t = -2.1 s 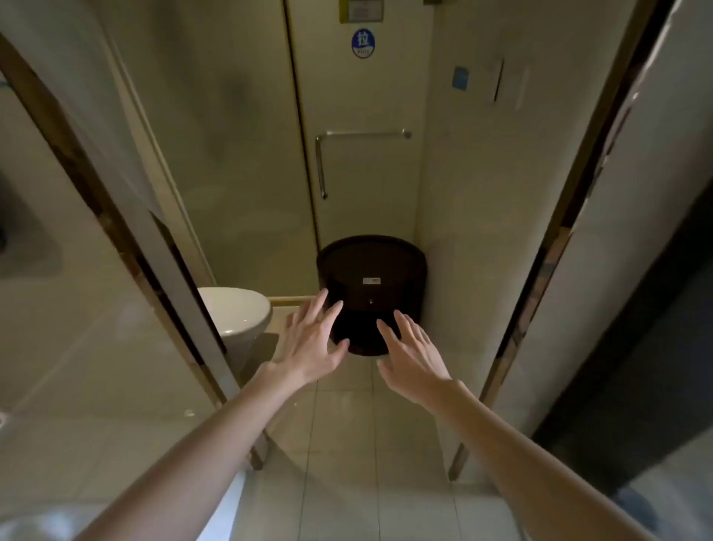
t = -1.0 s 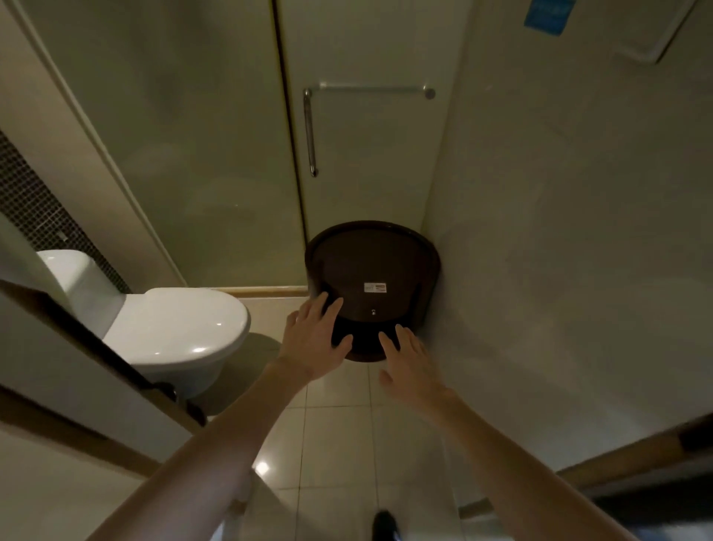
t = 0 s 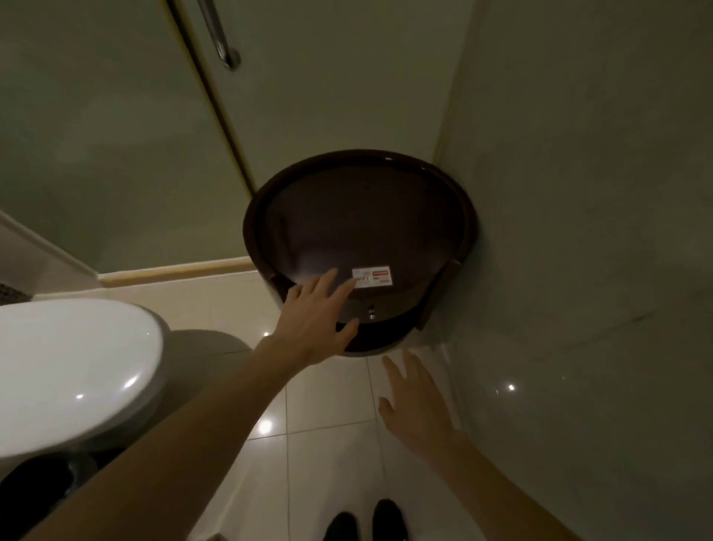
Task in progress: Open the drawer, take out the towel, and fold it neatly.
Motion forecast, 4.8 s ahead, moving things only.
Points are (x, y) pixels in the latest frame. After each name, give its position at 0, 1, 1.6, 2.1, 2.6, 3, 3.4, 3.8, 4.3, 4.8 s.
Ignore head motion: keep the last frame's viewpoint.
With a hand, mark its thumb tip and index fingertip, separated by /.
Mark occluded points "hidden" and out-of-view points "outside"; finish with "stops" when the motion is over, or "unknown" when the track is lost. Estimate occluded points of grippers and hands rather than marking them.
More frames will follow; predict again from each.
dark wooden drawer: (371, 310) (362, 310) (364, 341) (366, 369) (368, 388) (368, 393) (367, 394) (363, 410) stops
left hand: (357, 318)/(354, 275) (366, 278)/(363, 253) (364, 278)/(361, 255) (365, 282)/(360, 256) (365, 284)/(360, 254) (365, 284)/(360, 254) (365, 283)/(361, 256) (363, 302)/(366, 283) (364, 349)/(370, 323) (362, 352)/(373, 322)
right hand: (376, 392)/(385, 350) (363, 316)/(366, 319) (366, 348)/(373, 356) (369, 380)/(376, 386) (382, 409)/(387, 415) (383, 414)/(387, 419) (382, 419)/(386, 420) (375, 408)/(378, 403) (374, 357)/(369, 336) (384, 340)/(379, 327)

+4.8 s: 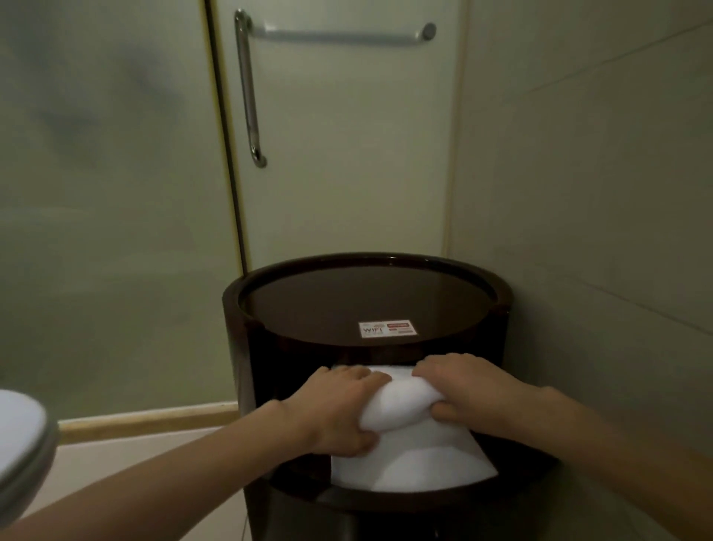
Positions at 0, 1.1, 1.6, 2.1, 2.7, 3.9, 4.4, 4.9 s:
white folded towel: (392, 398) (383, 222) (375, 297) (380, 307) (378, 299) stops
white folded towel: (410, 460) (410, 460) (410, 460) (410, 460) (410, 460) (397, 402) (407, 354) (388, 244)
left hand: (380, 435)/(396, 379) (356, 213)/(361, 192) (360, 319)/(360, 293) (377, 307)/(377, 286) (390, 370)/(397, 354) (371, 394)/(388, 377) (378, 349)/(383, 315) (365, 218)/(364, 197)
right hand: (418, 402)/(407, 381) (410, 215)/(407, 198) (393, 325)/(392, 299) (389, 304)/(388, 283) (410, 343)/(403, 326) (424, 427)/(417, 391) (422, 334)/(416, 314) (414, 205)/(416, 195)

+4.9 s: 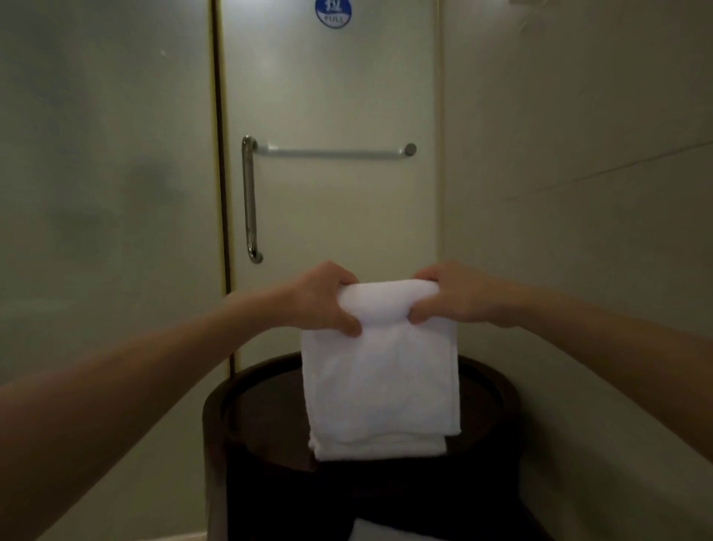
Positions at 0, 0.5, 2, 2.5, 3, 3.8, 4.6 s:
white folded towel: (382, 359) (376, 326) (384, 394) (382, 408) stops
white folded towel: (388, 532) (388, 532) (388, 532) (388, 532) outside (413, 535) (366, 306)
left hand: (358, 328)/(357, 305) (353, 310)/(359, 287) (382, 413)/(378, 372) outside outside (381, 520)/(379, 485) (345, 260)/(341, 246)
right hand: (407, 314)/(408, 304) (396, 308)/(392, 293) (401, 428)/(392, 379) outside outside (425, 492)/(417, 471) (397, 260)/(399, 256)

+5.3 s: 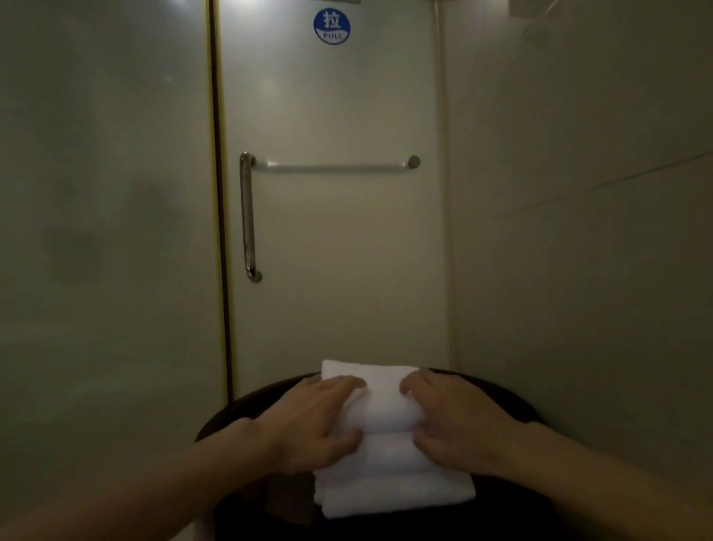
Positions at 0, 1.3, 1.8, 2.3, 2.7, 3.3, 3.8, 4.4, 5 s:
left hand: (363, 432)/(368, 380) (382, 445)/(384, 395) (381, 455)/(384, 399) (383, 453)/(385, 400) (382, 451)/(383, 400) (382, 440)/(386, 396) (382, 441)/(387, 397) (383, 444)/(388, 398) (371, 483)/(376, 386)
right hand: (414, 423)/(399, 385) outside outside outside outside outside/(377, 531) outside/(375, 521) outside/(375, 515) (427, 521)/(401, 465)

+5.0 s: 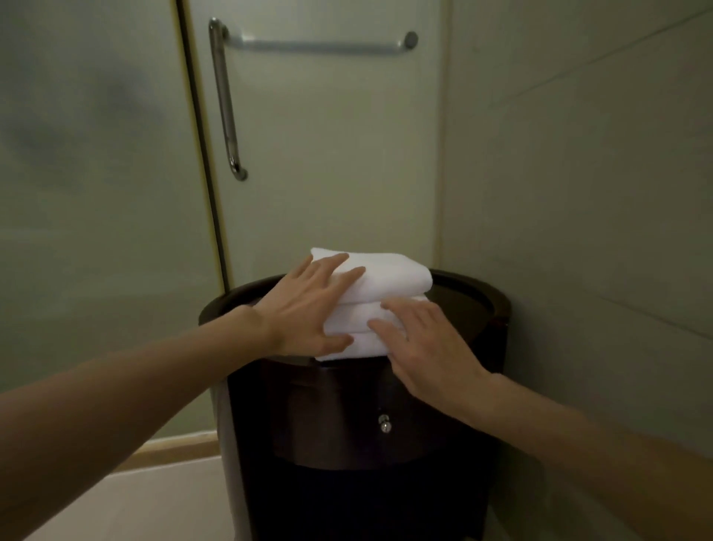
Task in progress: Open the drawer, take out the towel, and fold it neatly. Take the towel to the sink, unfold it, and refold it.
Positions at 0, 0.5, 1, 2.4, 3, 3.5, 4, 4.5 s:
white folded towel: (362, 346) (372, 341) (367, 319) outside hidden outside outside outside
white folded towel: (365, 317) (372, 314) (369, 297) outside outside outside outside outside
white folded towel: (373, 276) (368, 274) (364, 267) outside outside outside outside outside
left hand: (353, 335)/(360, 261) (355, 354)/(364, 270) (352, 318)/(355, 251) outside unknown
right hand: (399, 364)/(379, 323) (404, 342)/(379, 270) (377, 317)/(372, 258) outside outside outside outside outside

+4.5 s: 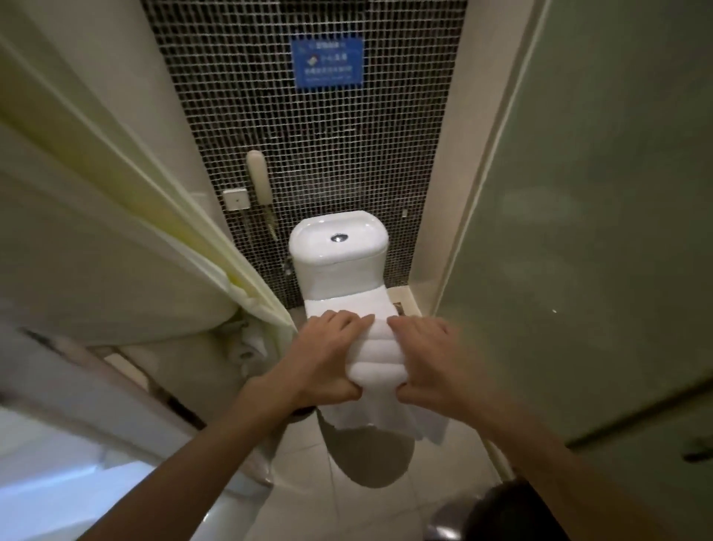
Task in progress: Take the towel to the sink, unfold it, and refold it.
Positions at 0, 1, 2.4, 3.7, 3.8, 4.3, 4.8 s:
white folded towel: (377, 388) outside outside hidden hidden hidden hidden
white folded towel: (377, 352) outside outside hidden hidden hidden hidden
white folded towel: (379, 330) outside outside hidden hidden hidden hidden
left hand: (364, 386)/(370, 317) outside unknown
right hand: (394, 386)/(385, 326) outside outside unknown

